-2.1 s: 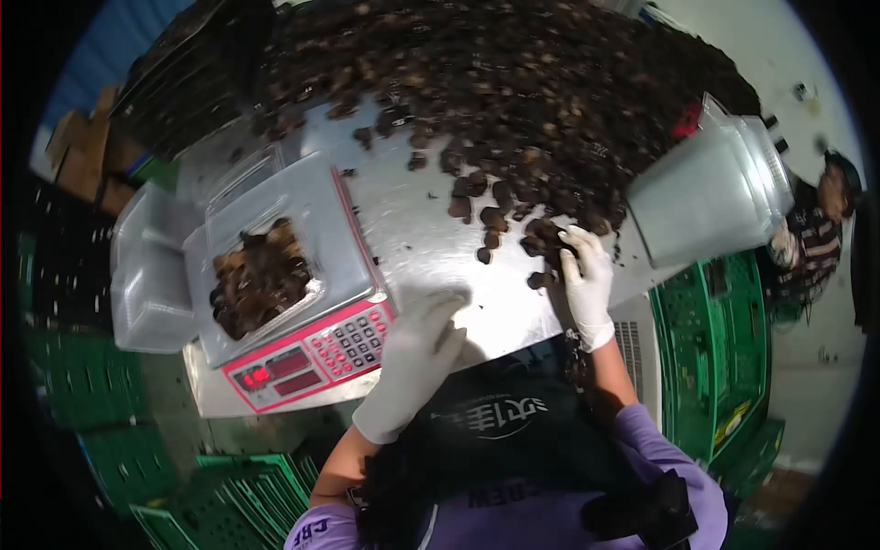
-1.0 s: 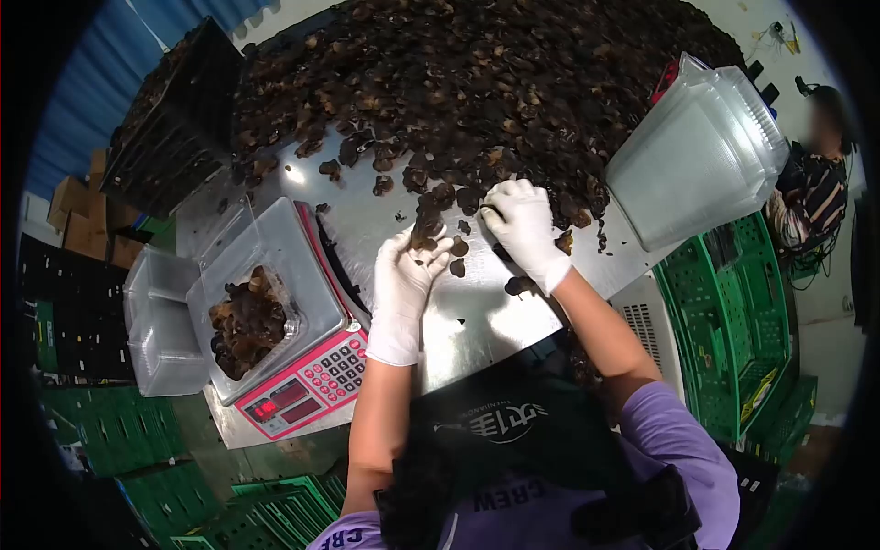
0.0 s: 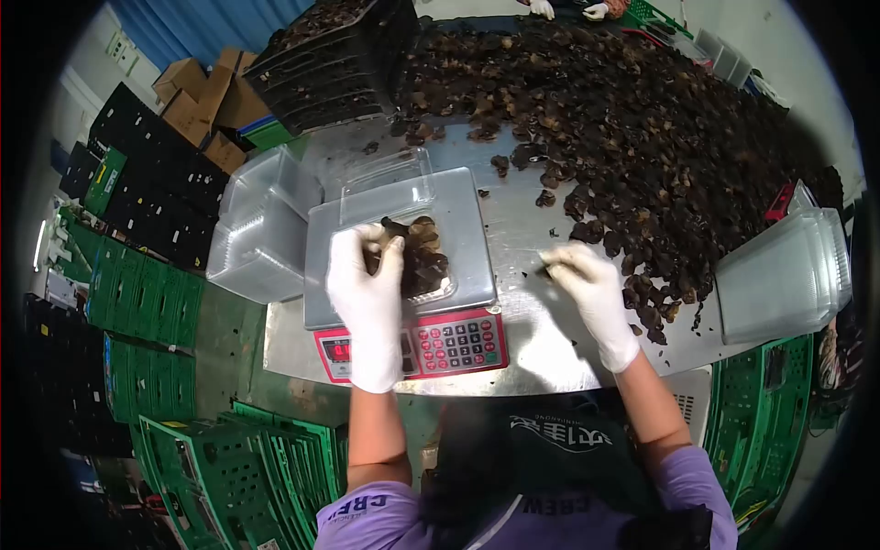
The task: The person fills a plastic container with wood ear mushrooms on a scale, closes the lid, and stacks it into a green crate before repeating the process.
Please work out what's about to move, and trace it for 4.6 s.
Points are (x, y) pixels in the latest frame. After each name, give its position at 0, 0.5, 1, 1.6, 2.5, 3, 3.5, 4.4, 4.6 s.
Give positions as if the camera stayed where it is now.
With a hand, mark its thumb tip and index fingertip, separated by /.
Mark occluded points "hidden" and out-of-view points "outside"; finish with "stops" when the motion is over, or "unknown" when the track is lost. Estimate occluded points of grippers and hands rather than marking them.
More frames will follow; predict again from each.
clear plastic clamshell container: (407, 247) (407, 247) (407, 247) (382, 255) (370, 269) (349, 289) (208, 540) outside outside
left hand: (396, 244)/(381, 236) (339, 253)/(320, 227) (281, 222)/(296, 216) (300, 200)/(320, 201) (336, 294)/(333, 290) (327, 357)/(315, 316) outside (187, 401)/(177, 382) (243, 288)/(230, 263)
right hand: (554, 272)/(543, 263) (455, 227)/(437, 207) (487, 281)/(477, 250) (453, 284)/(445, 264) (442, 287)/(435, 295) (431, 309)/(427, 286) (365, 422)/(355, 416) (377, 411)/(372, 410) (390, 429)/(384, 426)

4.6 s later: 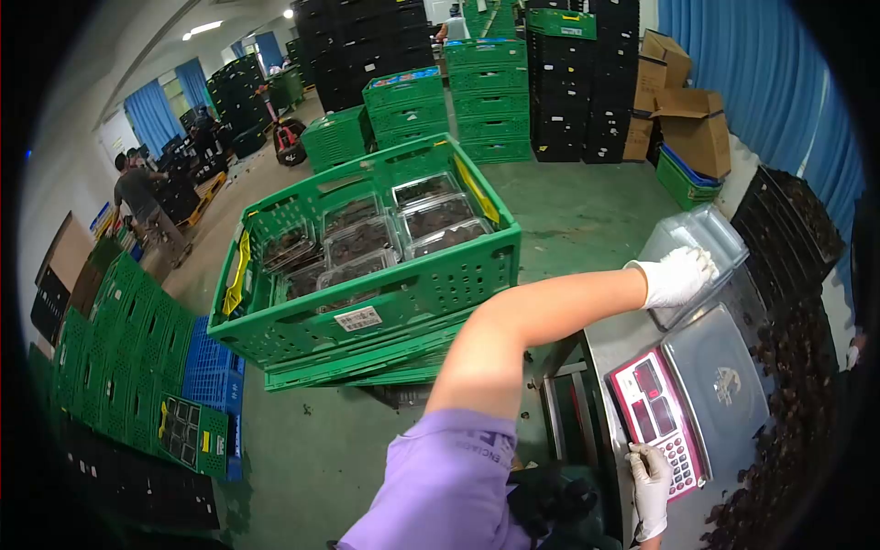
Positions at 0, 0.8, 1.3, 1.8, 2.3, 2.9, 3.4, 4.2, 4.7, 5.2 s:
clear plastic clamshell container: hidden (692, 251) (687, 262) (722, 370) (714, 374) stops
handful of dark wood ear mushrooms: hidden hidden hidden hidden hidden (701, 545) outside outside (701, 543) outside
left hand: (697, 284)/(709, 265) (703, 275)/(704, 270) (702, 257)/(711, 251) (712, 420)/(719, 422) outside outside/(705, 548) outside outside (702, 543)/(704, 548) outside
right hand: (631, 456)/(630, 449) (619, 478)/(616, 473) (615, 488)/(615, 475) (637, 525)/(640, 517) outside outside unknown

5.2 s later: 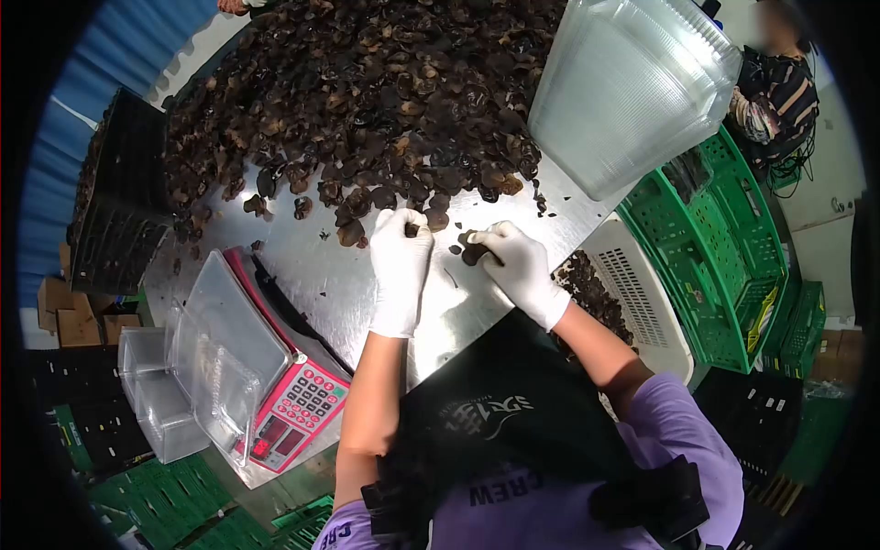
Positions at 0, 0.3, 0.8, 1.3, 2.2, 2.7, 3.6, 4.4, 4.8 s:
handful of dark wood ear mushrooms: (411, 228) (429, 198) (211, 387) (213, 419) hidden hidden hidden hidden hidden
handful of dark wood ear mushrooms: (476, 249) (521, 238) (408, 267) hidden hidden hidden hidden hidden hidden
left hand: (420, 227)/(417, 223) (445, 207)/(430, 198) (218, 374)/(205, 370) (205, 427)/(190, 405) (420, 255)/(376, 226) (421, 252)/(398, 220) (430, 252)/(422, 249) (397, 253)/(387, 242) (368, 214)/(356, 207)
right hand: (481, 257)/(475, 238) (517, 223)/(510, 207) (393, 277)/(372, 256) (216, 438)/(186, 400) (488, 207)/(482, 195) (506, 214)/(499, 204) (472, 227)/(470, 207) (443, 178)/(441, 166) (446, 176)/(442, 153)

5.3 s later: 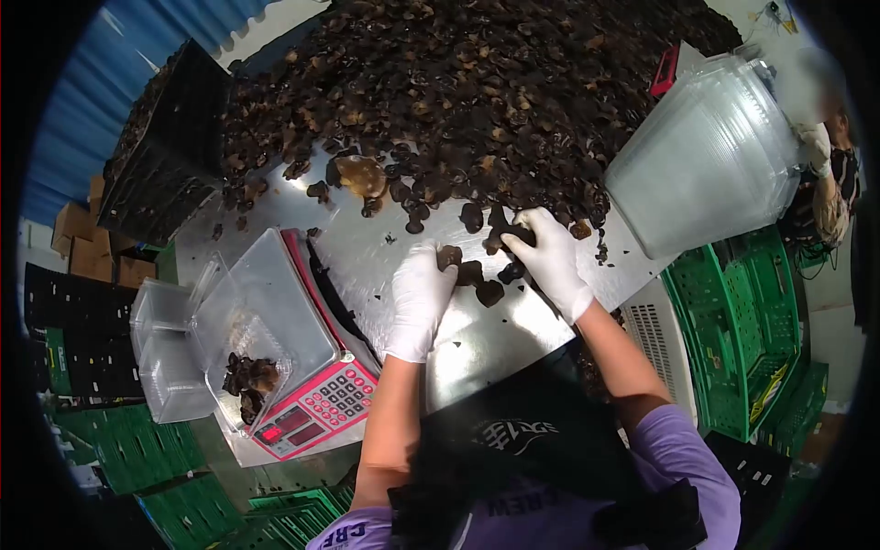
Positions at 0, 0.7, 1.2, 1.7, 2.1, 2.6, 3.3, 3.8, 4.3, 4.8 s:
large light-brown wood ear mushroom: (360, 175) (357, 172) (398, 127) (461, 91) (473, 73) (509, 65) (724, 176) (807, 245) (732, 338) hidden
left hand: (449, 265)/(439, 254) (361, 179)/(361, 190) (382, 141)/(388, 123) (427, 112)/(440, 84) (453, 108)/(448, 73) (495, 109)/(475, 64) (698, 208)/(686, 149) (771, 270)/(771, 226) (695, 354)/(708, 331) (480, 278)/(482, 252)
right hand: (505, 240)/(518, 226) (542, 248)/(553, 237) (540, 250)/(552, 240) (541, 251)/(551, 240) (542, 250)/(551, 240) (541, 250)/(551, 238) (535, 246)/(545, 230) (529, 231)/(540, 222) (542, 251)/(549, 243) (562, 237)/(566, 230)

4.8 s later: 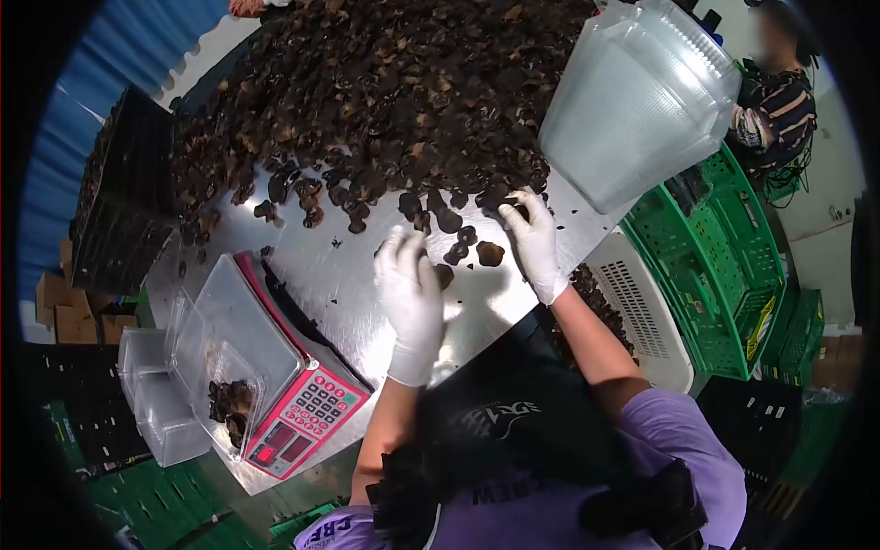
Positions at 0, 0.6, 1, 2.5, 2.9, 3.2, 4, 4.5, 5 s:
handful of dark wood ear mushrooms: (440, 272) (395, 269) (402, 266) (333, 281) (212, 419) (224, 399) hidden hidden hidden
left hand: (422, 263)/(418, 237) (392, 279)/(389, 251) (405, 262)/(403, 261) (327, 302)/(309, 295) (225, 419)/(198, 401) (224, 415)/(189, 391) (685, 469)/(689, 450) (374, 305)/(369, 287) (396, 292)/(384, 281)
right hand: (501, 208)/(505, 201) (446, 221)/(452, 201) (519, 210)/(507, 200) (328, 294)/(312, 274) (220, 403)/(187, 375) (386, 147)/(387, 111) (390, 214)/(375, 192) (513, 288)/(521, 281) (441, 257)/(427, 230)

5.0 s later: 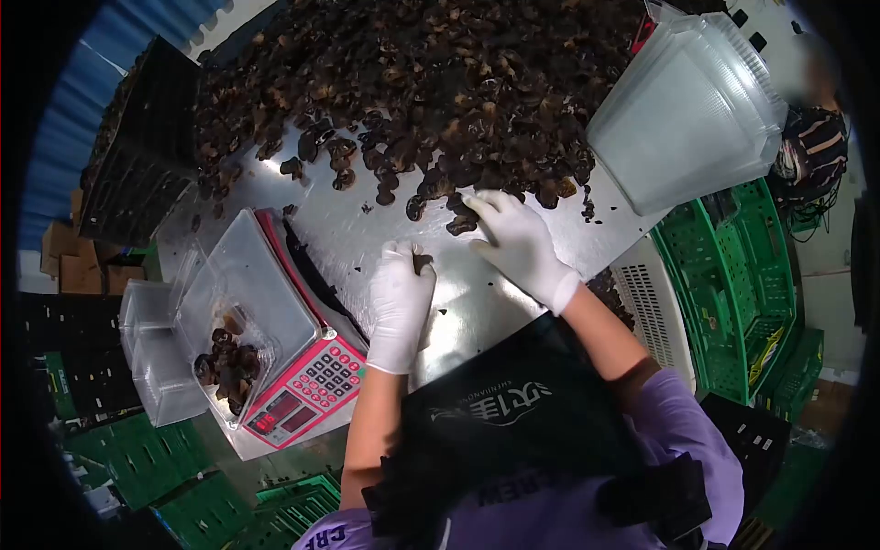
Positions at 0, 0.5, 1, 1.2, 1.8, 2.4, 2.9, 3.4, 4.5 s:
handful of dark wood ear mushrooms: hidden (430, 184) (403, 210) (413, 230) (403, 212) (403, 265) (397, 264) (398, 271) (451, 255)
left hand: (425, 267)/(414, 254) (435, 190)/(416, 175) (385, 212)/(393, 203) (396, 233)/(403, 210) (398, 218)/(393, 204) (398, 282)/(388, 248) (471, 236)/(458, 216) (398, 296)/(378, 266) (437, 269)/(429, 247)
right hand: (480, 237)/(469, 206) (541, 246)/(537, 236) (518, 231)/(513, 200) (511, 183)/(510, 153) (431, 212)/(420, 201) (489, 260)/(481, 245) (525, 226)/(522, 216) (489, 234)/(492, 195) (451, 276)/(442, 247)

